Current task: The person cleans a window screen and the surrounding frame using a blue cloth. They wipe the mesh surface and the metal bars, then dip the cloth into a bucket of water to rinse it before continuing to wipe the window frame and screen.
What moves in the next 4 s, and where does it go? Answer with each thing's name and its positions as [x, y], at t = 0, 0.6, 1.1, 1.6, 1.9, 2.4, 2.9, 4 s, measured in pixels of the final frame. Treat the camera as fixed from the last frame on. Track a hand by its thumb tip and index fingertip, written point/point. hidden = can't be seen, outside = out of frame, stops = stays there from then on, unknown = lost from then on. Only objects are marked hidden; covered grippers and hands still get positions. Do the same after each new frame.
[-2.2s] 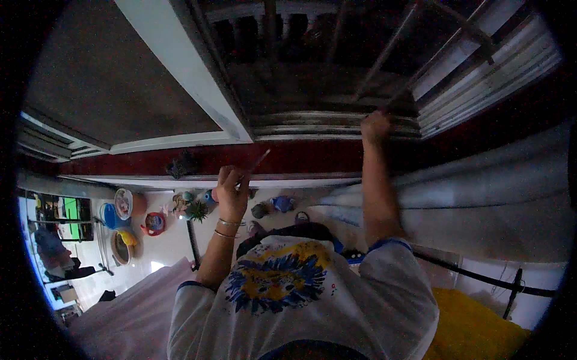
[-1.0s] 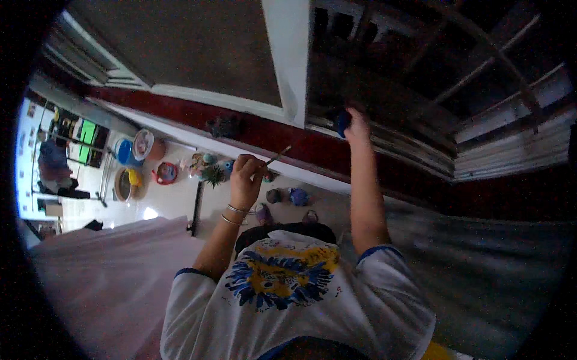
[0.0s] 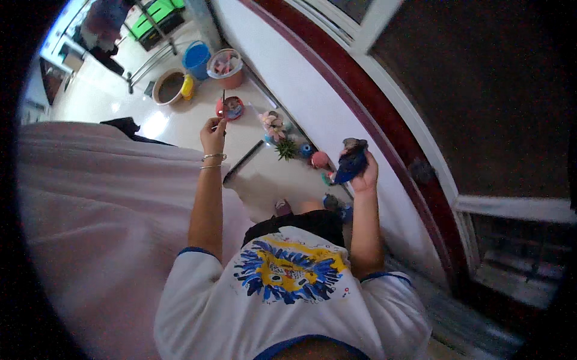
blue cloth: [352, 162] [252, 72] [233, 48] [226, 40] [205, 36] [169, 62] [177, 87] [180, 93]
thin metal tool: [223, 103] [189, 91] [207, 59] [210, 50] hidden hidden hidden hidden
left hand: [224, 119]/[223, 120] [192, 99]/[193, 101] [206, 63]/[206, 65] [210, 54]/[210, 57] [185, 72]/[187, 75] [157, 88]/[159, 91] [166, 98]/[168, 99] [178, 97]/[177, 93]
right hand: [365, 150]/[356, 142] [258, 57]/[249, 58] [241, 37]/[236, 36] [232, 31]/[231, 31] [209, 28]/[208, 29] [170, 56]/[171, 56] [175, 83]/[178, 83] [182, 93]/[181, 90]

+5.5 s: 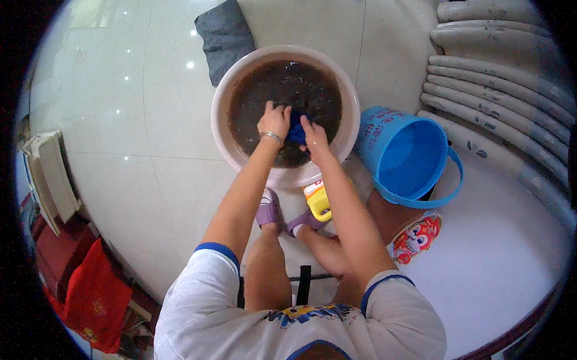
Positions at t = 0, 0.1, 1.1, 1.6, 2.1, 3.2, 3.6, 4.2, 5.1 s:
blue cloth: [296, 129] [299, 123] [300, 125] [303, 125] [305, 134] [303, 136] [298, 135] [273, 142] [355, 332]
left hand: [291, 109]/[283, 110] [291, 120]/[276, 109] [289, 125]/[285, 110] [297, 126]/[296, 121] [304, 136]/[296, 128] [312, 149]/[304, 145] [308, 147]/[296, 120] [281, 162]/[273, 152] outside/[363, 334]
right hand: [306, 118]/[301, 125] [309, 124]/[312, 128] [301, 132]/[308, 123] [304, 128]/[296, 127] [314, 128]/[309, 128] [313, 118]/[302, 116] [315, 110]/[307, 124] [285, 116]/[275, 134] [359, 329]/[381, 292]

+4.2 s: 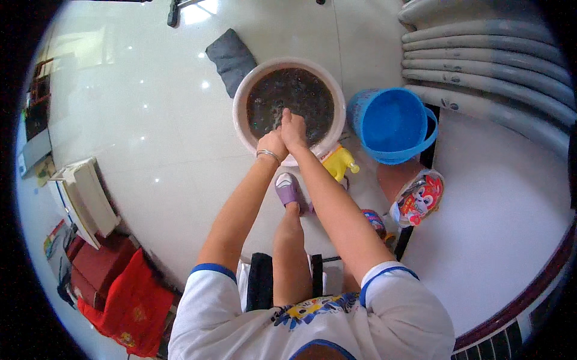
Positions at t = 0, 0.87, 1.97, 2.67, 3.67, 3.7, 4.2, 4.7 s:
blue cloth: [280, 129] [321, 216] [517, 305] [453, 343] [416, 356] [416, 356] outside outside
left hand: [288, 142]/[282, 137] [312, 245]/[328, 221] [511, 307]/[517, 304] [445, 344]/[449, 342] [411, 356]/[413, 356] [410, 356]/[413, 356] outside outside
right hand: [284, 108]/[281, 123] [334, 229]/[351, 204] [402, 351]/[404, 346] [390, 350]/[391, 346] outside/[373, 358] outside/[373, 358] outside outside

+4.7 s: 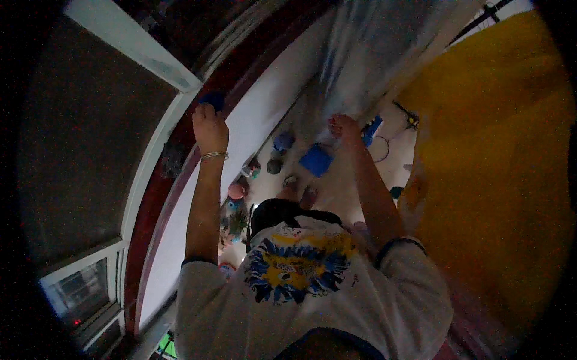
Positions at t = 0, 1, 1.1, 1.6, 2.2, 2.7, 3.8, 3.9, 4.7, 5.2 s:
blue cloth: [212, 101] [248, 58] [258, 50] [271, 29] [275, 30] [205, 91] [253, 47] [275, 19] [232, 45] outside
pale blue-grey curtain: [383, 54] [383, 54] outside outside outside outside stops
left hand: [217, 115]/[212, 111] [258, 66]/[255, 60] [266, 60]/[263, 53] [274, 35]/[270, 32] [277, 37]/[273, 33] [215, 100]/[208, 96] [226, 99]/[217, 85] [220, 110]/[214, 96] [228, 113]/[223, 103] [224, 113]/[219, 104]

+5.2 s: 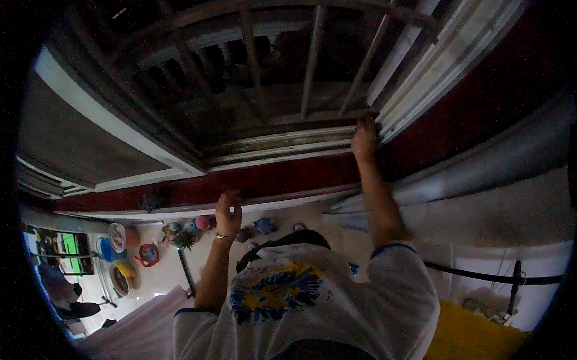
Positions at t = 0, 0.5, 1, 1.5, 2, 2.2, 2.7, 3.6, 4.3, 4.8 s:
blue cloth: [368, 119] [369, 124] [364, 132] [359, 134] [359, 132] [368, 131] [459, 21] hidden hidden hidden
left hand: [235, 203]/[237, 194] [234, 201]/[237, 190] [234, 199]/[236, 187] [235, 199]/[238, 188] [234, 200]/[237, 189] [230, 196]/[231, 186] [231, 189]/[234, 177] [235, 198]/[239, 189] [241, 191]/[244, 182] [257, 180]/[260, 169]
right hand: [362, 130]/[361, 120] [361, 132]/[362, 118] [361, 140]/[361, 127] [358, 143]/[358, 128] [357, 138]/[358, 124] [363, 143]/[363, 132] [463, 26]/[469, 9] [460, 14]/[464, 9] [416, 55]/[416, 50] unknown

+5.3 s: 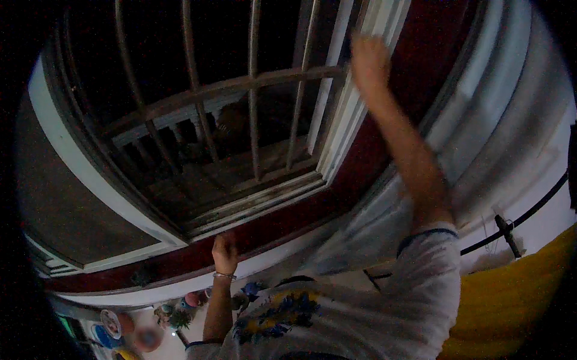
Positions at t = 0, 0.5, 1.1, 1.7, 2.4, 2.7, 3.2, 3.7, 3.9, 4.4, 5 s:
blue cloth: hidden [368, 41] [369, 84] [368, 122] [356, 149] [383, 94] outside [401, 49] [390, 77] [399, 42] outside
left hand: [231, 245]/[232, 238] [239, 245]/[239, 235] [255, 234]/[258, 223] [239, 249]/[242, 239] [233, 247]/[237, 238] [242, 232]/[246, 223] [255, 219]/[255, 210] [261, 210]/[264, 203] [257, 205]/[260, 199] [267, 198]/[271, 188] [248, 218]/[253, 208]

